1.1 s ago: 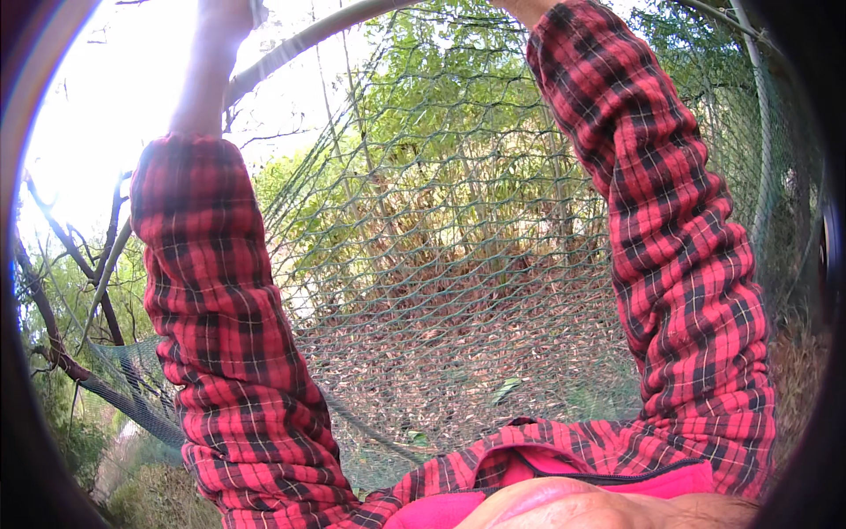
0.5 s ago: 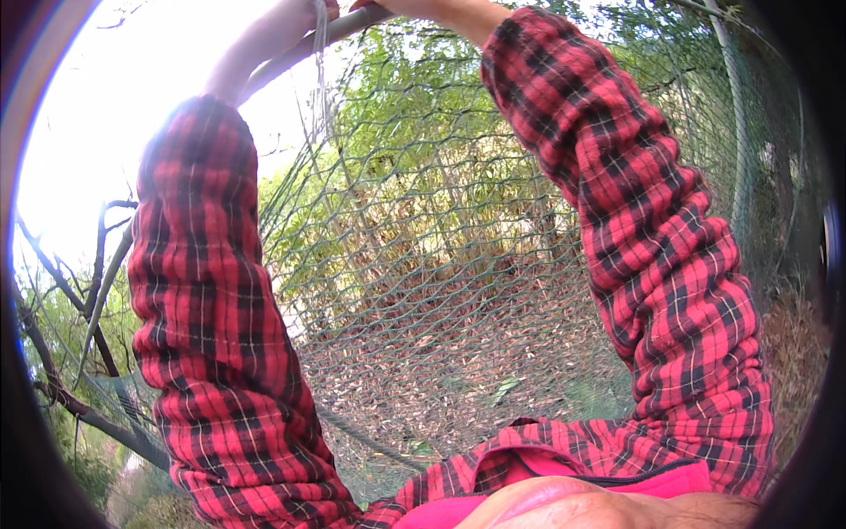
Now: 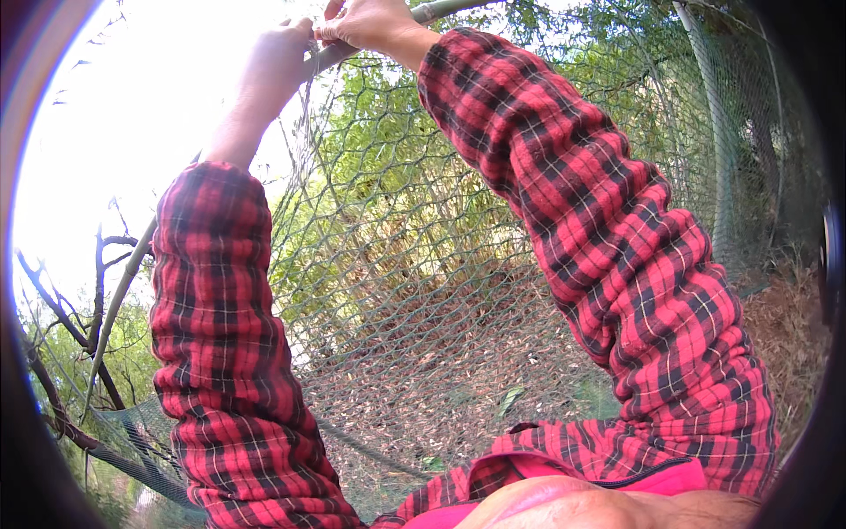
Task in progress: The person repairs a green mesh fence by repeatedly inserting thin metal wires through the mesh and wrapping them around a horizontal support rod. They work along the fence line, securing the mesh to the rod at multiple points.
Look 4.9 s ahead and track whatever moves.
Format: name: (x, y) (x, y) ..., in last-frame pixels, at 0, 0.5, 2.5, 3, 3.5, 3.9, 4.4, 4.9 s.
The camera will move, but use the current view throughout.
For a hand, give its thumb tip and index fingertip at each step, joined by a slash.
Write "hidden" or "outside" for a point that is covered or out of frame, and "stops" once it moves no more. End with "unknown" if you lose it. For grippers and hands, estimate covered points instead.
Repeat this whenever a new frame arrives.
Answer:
bundle of thin metal wires: (309, 90) (296, 74) (290, 143) (183, 439) (379, 457) (431, 472) (492, 450) (495, 454)
left hand: (303, 41)/(307, 34) (297, 24)/(307, 10) (281, 70)/(285, 60) (129, 378)/(128, 373) (362, 447)/(355, 443) (445, 422)/(429, 412) (478, 452)/(462, 444) (510, 439)/(529, 446)

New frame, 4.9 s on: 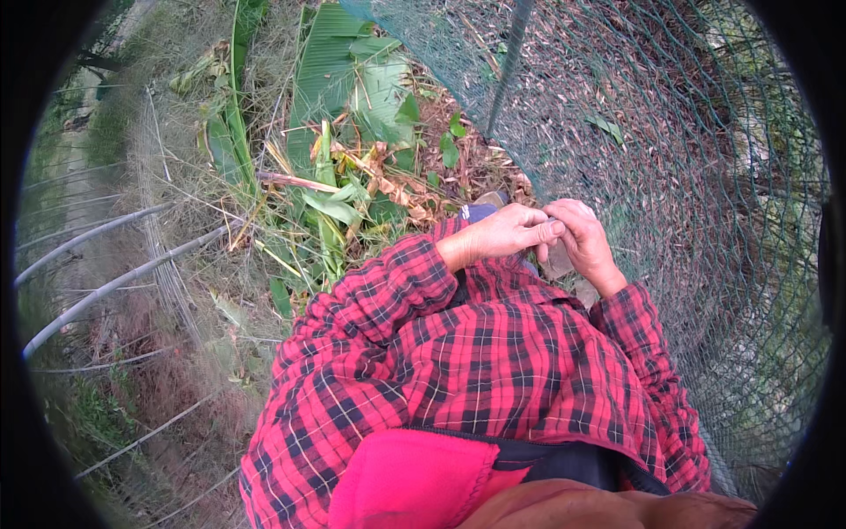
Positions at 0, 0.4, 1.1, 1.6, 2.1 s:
bundle of thin metal wires: (531, 199) (526, 204) (486, 208) (388, 164) (373, 159)
left hand: (558, 229)/(549, 247) (549, 231)/(543, 251) (546, 253)/(541, 247) (461, 192)/(467, 183) (436, 187)/(433, 180)
right hand: (554, 224)/(548, 209) (557, 221)/(551, 211) (526, 229)/(516, 231) (432, 172)/(436, 178) (412, 161)/(423, 156)

